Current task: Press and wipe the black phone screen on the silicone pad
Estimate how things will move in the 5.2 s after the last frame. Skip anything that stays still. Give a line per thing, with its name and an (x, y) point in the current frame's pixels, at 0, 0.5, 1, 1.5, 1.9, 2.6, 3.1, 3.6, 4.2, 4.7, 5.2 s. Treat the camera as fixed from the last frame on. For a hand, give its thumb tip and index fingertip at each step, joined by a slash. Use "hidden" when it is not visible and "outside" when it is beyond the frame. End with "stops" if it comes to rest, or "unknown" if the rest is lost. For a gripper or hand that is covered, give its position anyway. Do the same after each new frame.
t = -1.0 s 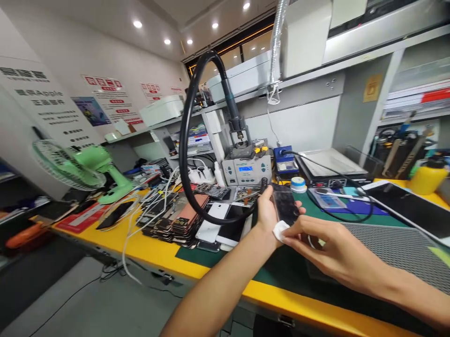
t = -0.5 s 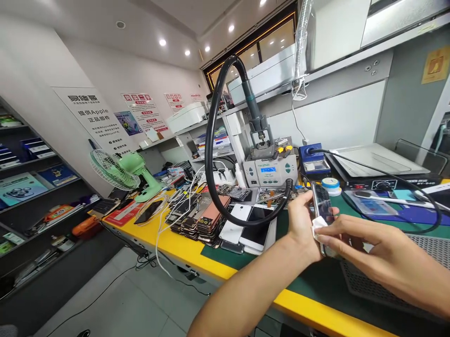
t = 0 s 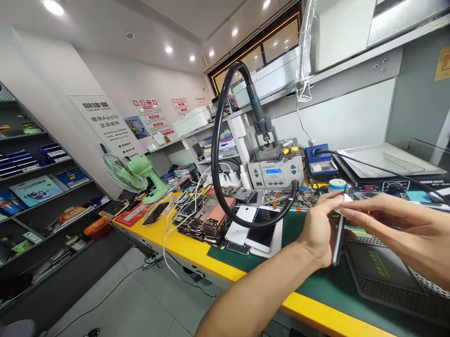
black smartphone: (341, 227) (356, 239) (360, 238) (349, 231) (343, 229) (343, 226) (333, 219) (316, 208) (311, 206) (311, 205) (317, 208)
small white wiping cloth: (343, 212) (363, 192) (377, 194) (383, 195) (389, 196) (377, 202) (366, 220) (356, 242) (362, 268) (337, 244) (333, 250)
left hand: (343, 197)/(349, 196) (350, 194)/(372, 200) (370, 201)/(375, 218) (344, 192)/(377, 214) (334, 188)/(370, 209) (330, 183)/(366, 194) (316, 181)/(350, 189) (293, 174)/(329, 177) (286, 175)/(321, 178) (286, 173)/(320, 176) (292, 174)/(334, 180)

